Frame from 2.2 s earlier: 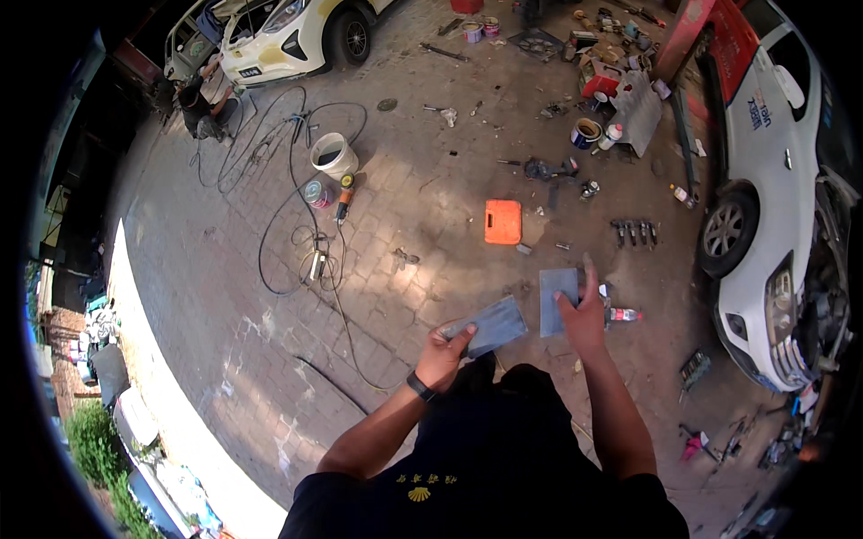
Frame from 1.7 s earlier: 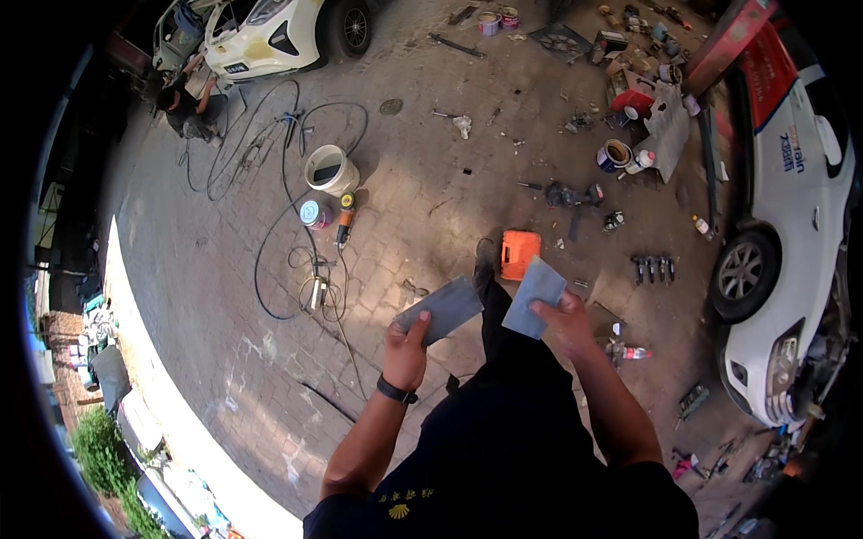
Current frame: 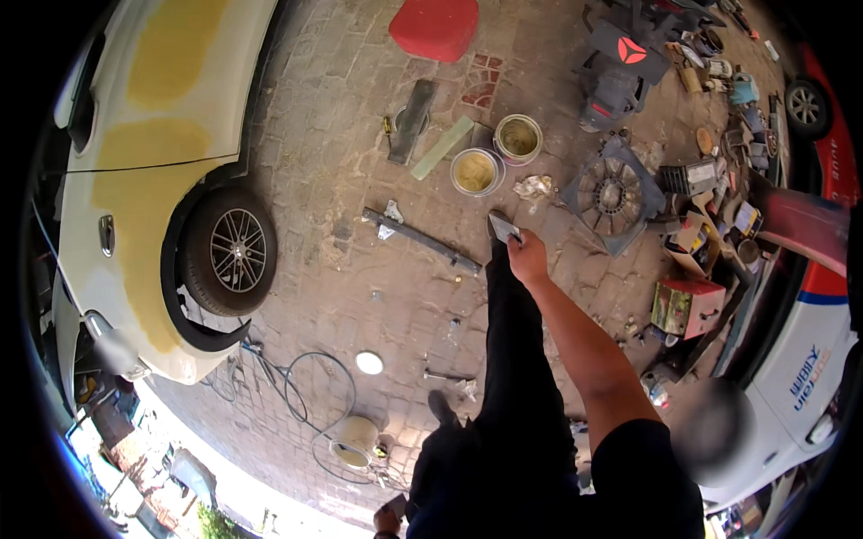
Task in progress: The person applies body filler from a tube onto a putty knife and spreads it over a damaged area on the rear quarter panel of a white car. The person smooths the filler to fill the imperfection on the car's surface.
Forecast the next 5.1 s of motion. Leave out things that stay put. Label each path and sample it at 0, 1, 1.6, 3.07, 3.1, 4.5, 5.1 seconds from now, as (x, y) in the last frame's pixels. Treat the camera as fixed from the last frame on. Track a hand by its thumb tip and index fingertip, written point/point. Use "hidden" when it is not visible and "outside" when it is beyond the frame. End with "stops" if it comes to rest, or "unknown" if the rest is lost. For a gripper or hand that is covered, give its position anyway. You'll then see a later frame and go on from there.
dark steel scraper plate: (396, 507) (410, 450) (561, 330) (306, 317) (324, 323) (221, 364) hidden
light steel scraper plate: (504, 229) (505, 156) (796, 404) (509, 163) (507, 166) hidden hidden
left hand: (397, 509)/(392, 505) (404, 462)/(409, 459) (482, 356)/(509, 303) (274, 355)/(271, 330) (294, 357)/(293, 335) (189, 361)/(191, 341) unknown
right hand: (511, 237)/(512, 234) (515, 162)/(513, 161) (808, 386)/(822, 413) (516, 162)/(522, 159) (513, 165)/(520, 163) unknown

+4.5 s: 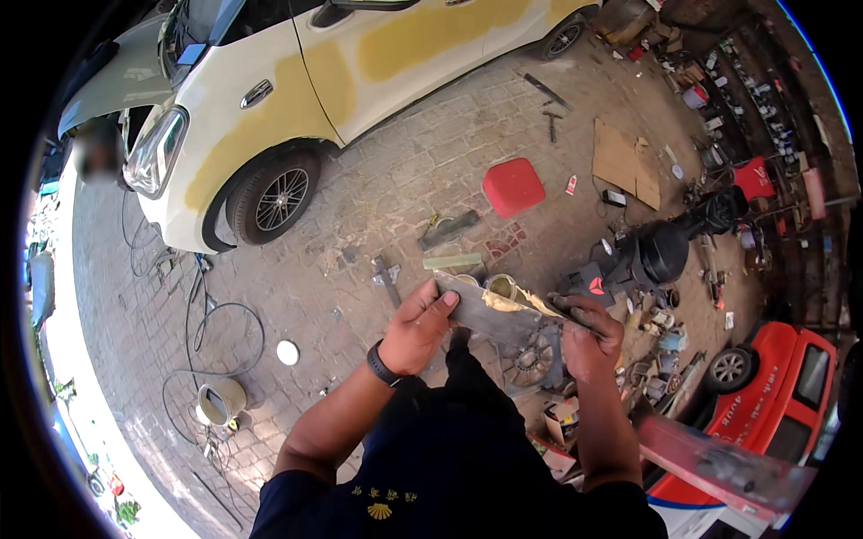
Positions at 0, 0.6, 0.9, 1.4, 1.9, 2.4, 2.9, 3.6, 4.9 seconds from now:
dark steel scraper plate: (485, 310) (454, 324) (432, 295) (468, 339) (508, 272) (504, 138) (564, 50) (595, 84) (642, 119)
light steel scraper plate: (562, 314) (581, 307) (570, 314) (517, 297) (565, 236) (558, 145) (573, 89) (596, 93) (633, 115)
white and red tube: (572, 185) (572, 185) (572, 185) (572, 185) (572, 185) (572, 185) (572, 185) (572, 185) (599, 152)
left hand: (449, 297)/(461, 295) (400, 308)/(413, 299) (396, 311)/(406, 309) (460, 357)/(473, 326) (482, 266)/(478, 273) (486, 116)/(488, 122) (549, 40)/(551, 43) (593, 78)/(590, 80) (636, 103)/(638, 112)
right hand: (570, 327)/(567, 314) (596, 326)/(598, 310) (595, 313)/(599, 292) (521, 307)/(525, 300) (572, 243)/(577, 228) (568, 144)/(563, 148) (591, 97)/(582, 98) (580, 151)/(577, 158) (579, 143)/(582, 162)

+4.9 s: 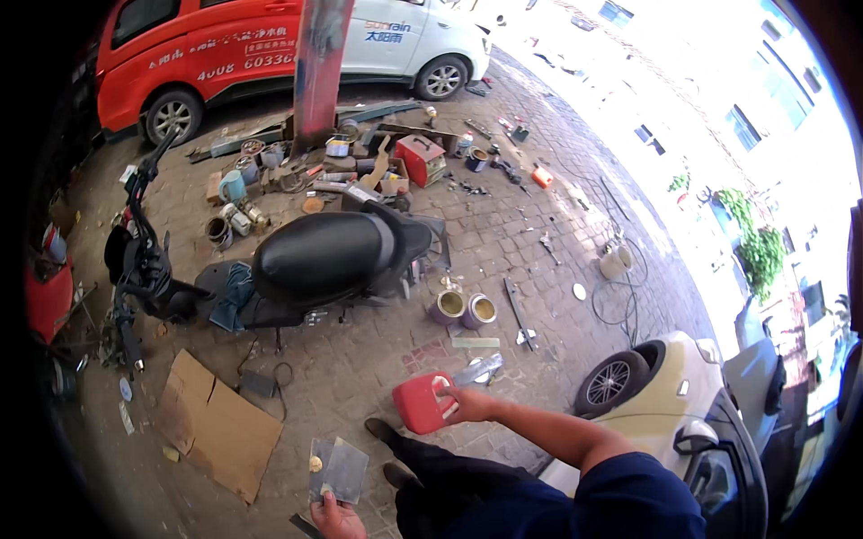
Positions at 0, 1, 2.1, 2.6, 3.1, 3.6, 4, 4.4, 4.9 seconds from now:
dark steel scraper plate: (320, 468) (588, 340) (548, 332) (576, 330) (602, 335) (611, 334) (612, 332) (613, 330) (622, 336)
light steel scraper plate: (345, 472) (593, 364) (554, 356) (582, 354) (609, 356) (618, 355) (619, 355) (620, 352) (627, 358)
white and red tube: (444, 396) (672, 340) (670, 351) (687, 342) (679, 331) (681, 322) (694, 315) stops
left hand: (333, 496)/(324, 481) (582, 365)/(581, 354) (537, 351)/(536, 341) (566, 348)/(568, 344) (594, 352)/(593, 350) (603, 352)/(601, 350) (603, 351)/(603, 349) (603, 350)/(604, 347) (615, 352)/(614, 350)
right hand: (448, 417)/(438, 396) (662, 339)/(655, 339) (655, 351)/(650, 347) (676, 351)/(671, 342) (670, 328)/(665, 320) (686, 315)/(669, 324) (689, 308)/(677, 309) (687, 312)/(677, 308) (692, 311)/(672, 321)

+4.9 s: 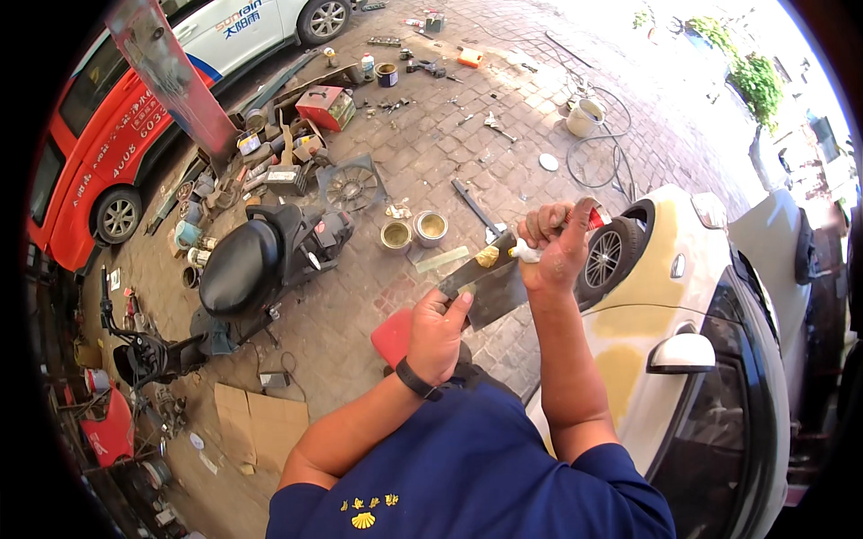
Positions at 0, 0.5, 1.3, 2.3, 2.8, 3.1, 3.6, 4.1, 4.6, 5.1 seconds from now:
dark steel scraper plate: (479, 264) (466, 264) (454, 263) (472, 273) (472, 278) (472, 279) (469, 277) (472, 274) (479, 270) (317, 309)
light steel scraper plate: (495, 294) (485, 290) (476, 287) (491, 296) (491, 301) (491, 304) (489, 301) (491, 298) (502, 294) (348, 321)
white and red tube: (554, 236) (573, 218) (574, 223) (537, 226) (527, 237) (525, 236) (520, 233) (520, 233) (570, 212) (484, 308)
left hand: (467, 293)/(471, 286) (456, 293)/(456, 292) (444, 290)/(438, 300) (465, 296)/(468, 295) (465, 303)/(470, 297) (465, 305)/(470, 299) (462, 302)/(466, 301) (463, 299)/(467, 300) (465, 298)/(468, 293) (322, 336)/(318, 328)
right hand: (595, 201)/(559, 225) (608, 200)/(571, 185) (567, 225)/(559, 214) (515, 244)/(519, 242) (508, 250)/(524, 249) (509, 250)/(521, 249) (506, 247)/(525, 251) (505, 244)/(525, 251) (547, 224)/(544, 233) (472, 314)/(471, 323)

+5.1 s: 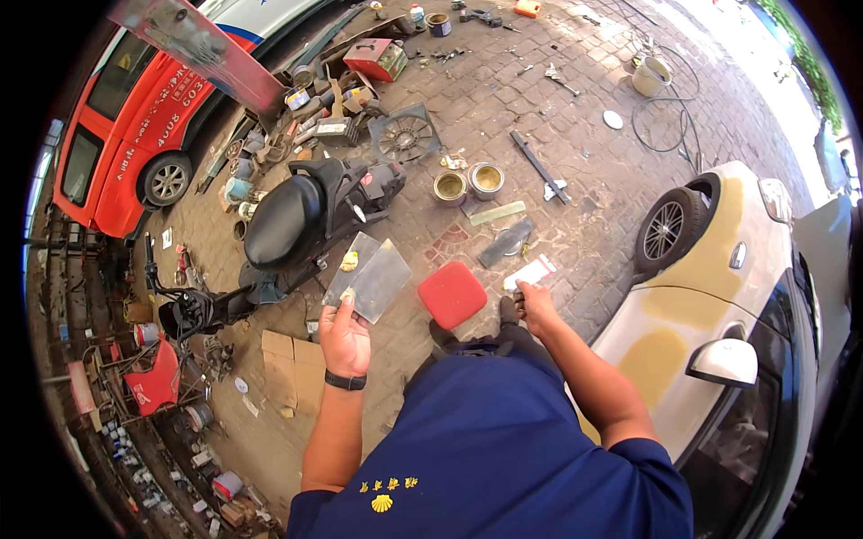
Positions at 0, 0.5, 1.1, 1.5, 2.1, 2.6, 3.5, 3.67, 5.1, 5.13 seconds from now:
dark steel scraper plate: (348, 268) (376, 264) (446, 289) (428, 301) (333, 364) (286, 434) (275, 500) (273, 500) (298, 515) (299, 511)
light steel scraper plate: (379, 282) (413, 265) (486, 241) (490, 284) (358, 364) (290, 432) (259, 490) (254, 491) (276, 509) (271, 510)
left hand: (350, 296)/(348, 287) (375, 300)/(381, 284) (424, 297)/(435, 285) (388, 296)/(405, 290) (331, 389)/(348, 395) (293, 451)/(310, 457) (276, 505)/(287, 502) (275, 505)/(286, 503) (297, 516)/(298, 510) (300, 515)/(302, 509)
right hand: (517, 279)/(515, 289) (430, 255)/(427, 265) (499, 238)/(491, 233) (493, 277)/(488, 271) (386, 377)/(353, 382) (313, 434)/(291, 444) (262, 479)/(260, 496) (258, 482)/(256, 498) (265, 507)/(269, 508) (261, 508)/(264, 509)

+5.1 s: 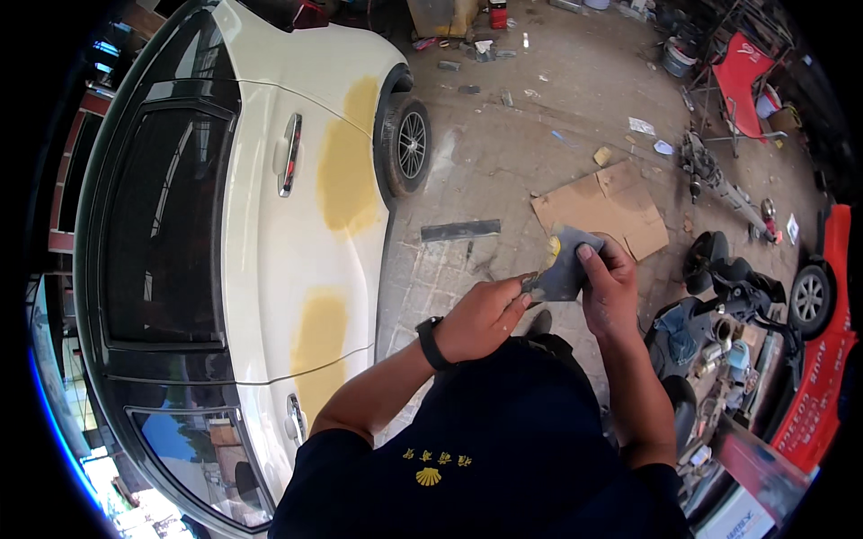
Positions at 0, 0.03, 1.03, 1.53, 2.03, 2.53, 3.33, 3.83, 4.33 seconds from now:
dark steel scraper plate: (526, 282) (528, 288) (519, 253) (525, 242) (520, 248) (522, 254) (523, 249) (549, 286) (517, 246)
light steel scraper plate: (568, 263) (576, 261) (574, 248) (565, 247) (567, 244) (577, 239) (615, 265) (607, 252) (578, 245)
left hand: (525, 295)/(531, 287) (521, 295)/(526, 288) (503, 256)/(493, 280) (511, 249)/(497, 274) (508, 252)/(494, 276) (508, 258)/(508, 271) (490, 249)/(502, 248) (523, 283)/(515, 296) (480, 241)/(479, 265)
right hand: (588, 251)/(581, 243) (595, 251)/(590, 241) (571, 277)/(561, 255) (570, 274)/(558, 253) (562, 275)/(552, 253) (567, 271)/(558, 251) (624, 257)/(615, 247) (608, 258)/(601, 244) (586, 266)/(579, 246)

